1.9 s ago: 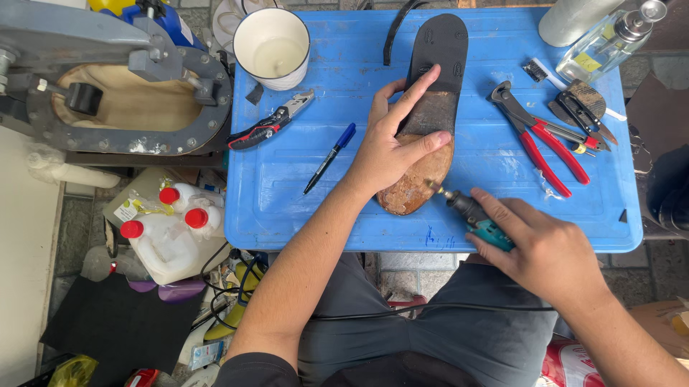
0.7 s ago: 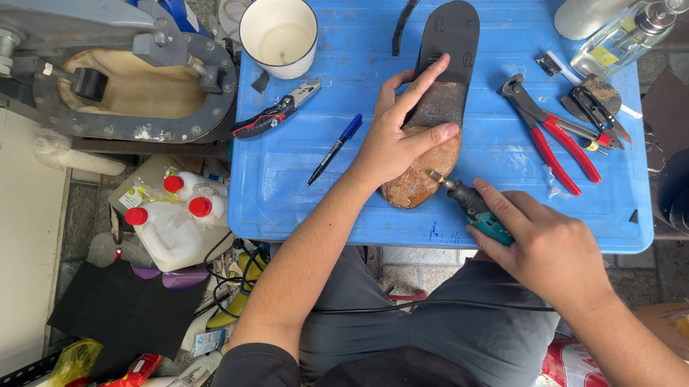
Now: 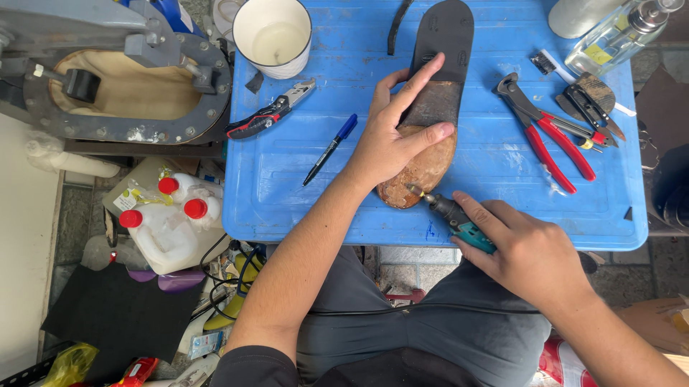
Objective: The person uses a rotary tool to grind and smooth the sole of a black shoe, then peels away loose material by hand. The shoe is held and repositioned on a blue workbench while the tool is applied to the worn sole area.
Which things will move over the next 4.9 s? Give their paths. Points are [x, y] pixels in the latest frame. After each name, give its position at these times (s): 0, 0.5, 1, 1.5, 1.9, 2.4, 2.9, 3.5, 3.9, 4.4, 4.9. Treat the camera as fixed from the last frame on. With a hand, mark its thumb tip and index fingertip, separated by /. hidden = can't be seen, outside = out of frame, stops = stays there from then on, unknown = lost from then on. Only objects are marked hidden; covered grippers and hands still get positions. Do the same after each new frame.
black shoe with worn brown sole: [433, 104] [417, 107] stops
teal and black rotary tool: [473, 233] [489, 229] [479, 235] [484, 227] [482, 232] [499, 223] [493, 228] [489, 231] [488, 237] [486, 242] [502, 232]
left hand: [453, 133]/[439, 65] [458, 147]/[411, 53] [456, 143]/[411, 53] [456, 142]/[411, 52] [455, 141]/[411, 52] [450, 124]/[401, 50] [455, 126]/[415, 56] [457, 129]/[418, 57] [458, 129]/[419, 58] [459, 131]/[419, 59] [455, 125]/[417, 64]
right hand: [458, 243]/[458, 192] [470, 241]/[473, 189] [469, 245]/[461, 197] [471, 236]/[467, 188] [474, 243]/[465, 193] [486, 236]/[481, 182] [484, 247]/[474, 188] [482, 249]/[472, 190] [480, 251]/[470, 197] [479, 256]/[471, 202] [492, 247]/[485, 192]

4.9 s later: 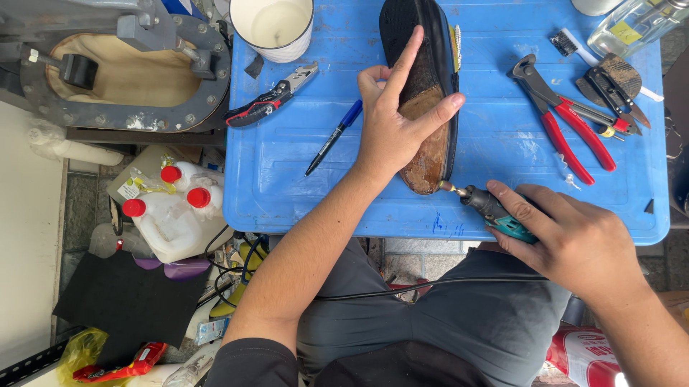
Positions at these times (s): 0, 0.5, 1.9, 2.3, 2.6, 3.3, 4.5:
black shoe with worn brown sole: [423, 90] [425, 91] [426, 91] [415, 94] [412, 95] [444, 79] [446, 79]
teal and black rotary tool: [510, 224] [502, 230] [521, 230] [557, 235] [565, 235] [551, 221] [540, 213]
left hand: [462, 112]/[422, 46] [463, 113]/[423, 48] [462, 113]/[420, 46] [431, 180]/[444, 103] [409, 202]/[453, 122] [446, 168]/[499, 105] [449, 173]/[519, 95]
right hand: [499, 239]/[493, 182] [493, 246]/[482, 191] [506, 241]/[505, 186] [523, 240]/[547, 191] [531, 236]/[558, 191] [529, 229]/[543, 177] [523, 227]/[525, 171]

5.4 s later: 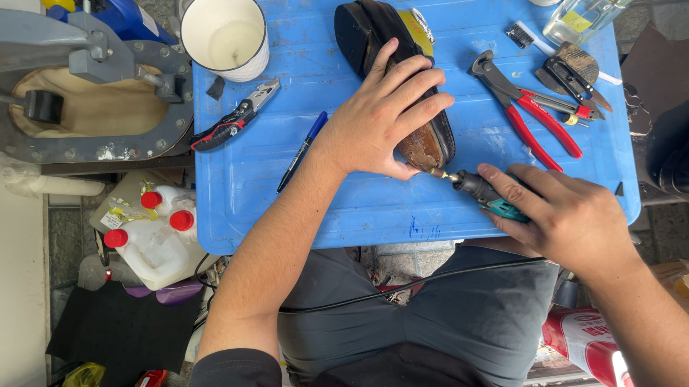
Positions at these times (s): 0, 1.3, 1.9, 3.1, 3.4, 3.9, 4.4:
black shoe with worn brown sole: [397, 84] [391, 89] [407, 77] [434, 71] [454, 77] [424, 70] [424, 74]
teal and black rotary tool: [504, 205] [537, 191] [527, 198] [532, 192] [530, 192] [526, 203] [491, 194]
left hand: [414, 171]/[451, 101] [392, 91]/[352, 48] [440, 83]/[345, 10] [457, 112]/[387, 40] [481, 123]/[421, 50] [457, 95]/[382, 38] [444, 90]/[384, 48]
right hand: [493, 217]/[483, 167] [556, 175]/[513, 137] [550, 186]/[505, 143] [556, 187]/[513, 143] [555, 186]/[513, 140] [497, 226]/[496, 163] [473, 211]/[462, 158]

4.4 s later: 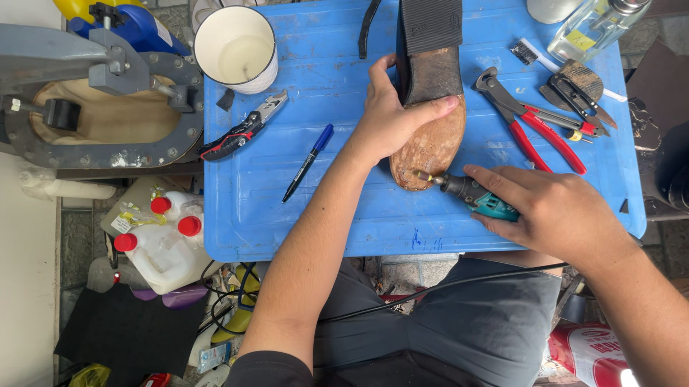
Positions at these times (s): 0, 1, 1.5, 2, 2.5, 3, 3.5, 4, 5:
teal and black rotary tool: [495, 204] [495, 202] [496, 203] [496, 200] [498, 196] [486, 211] [491, 201] [483, 209] [482, 213]
left hand: [451, 102]/[391, 60] [460, 106]/[438, 36] [461, 114]/[456, 87] [463, 114]/[458, 85] [463, 116]/[450, 86] [466, 117]/[435, 69] stops
right hand: [477, 221]/[467, 168] [481, 217]/[474, 166] [482, 216]/[476, 166] [479, 211]/[476, 164] [483, 207]/[484, 156] [479, 223]/[469, 174] [479, 210]/[476, 164] [477, 221]/[467, 174] [471, 225]/[464, 177]

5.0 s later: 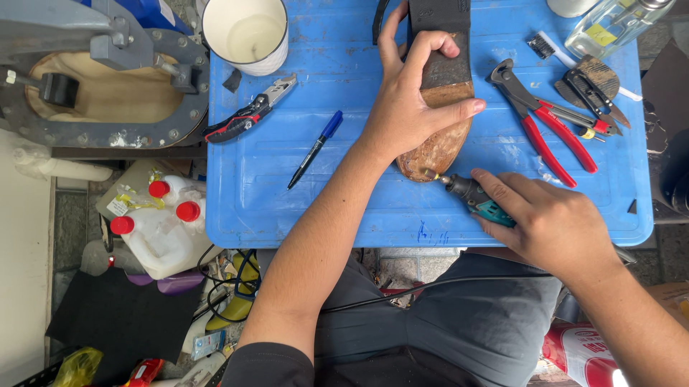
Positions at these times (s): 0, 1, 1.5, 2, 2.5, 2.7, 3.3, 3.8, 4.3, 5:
teal and black rotary tool: [494, 210] [496, 207] [510, 196] [501, 202] [499, 204] [497, 207] [502, 202] stops
left hand: [484, 108]/[454, 58] [483, 108]/[455, 56] [483, 109]/[452, 57] [480, 108]/[448, 55] [478, 107]/[445, 56] [478, 106]/[446, 53] [476, 107]/[444, 53] [472, 105]/[440, 51] stops
right hand: [482, 222]/[478, 172] [486, 221]/[482, 170] [493, 206]/[498, 156] [490, 215]/[486, 166] [489, 217]/[486, 167] [489, 218]/[485, 169] [490, 211]/[487, 162] [490, 216]/[485, 168] stops

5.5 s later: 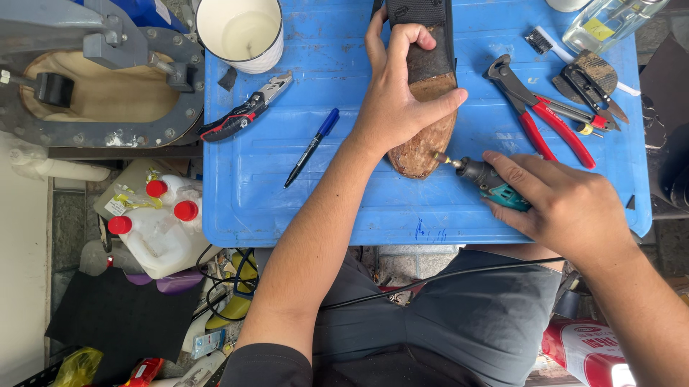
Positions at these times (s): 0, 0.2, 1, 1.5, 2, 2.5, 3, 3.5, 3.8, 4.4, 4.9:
black shoe with worn brown sole: [424, 71] [425, 71] [426, 70] [428, 72] [426, 75] [419, 73] [407, 69] stops
teal and black rotary tool: [505, 192] [498, 200] [501, 195] [496, 203] [498, 196] [510, 207] [513, 200] [509, 200] stops
left hand: [466, 97]/[431, 47] [467, 95]/[432, 46] [467, 98]/[435, 47] [471, 97]/[439, 44] [477, 111]/[437, 46] [467, 81]/[408, 38] [458, 74]/[416, 4] [458, 69]/[420, 13] stops
right hand: [492, 203]/[489, 152] [490, 212]/[483, 166] [489, 208]/[488, 155] [485, 217]/[483, 167] [485, 211]/[482, 161] [490, 215]/[497, 162] [494, 210]/[503, 156] [493, 208]/[497, 158] [491, 210]/[494, 159] stops

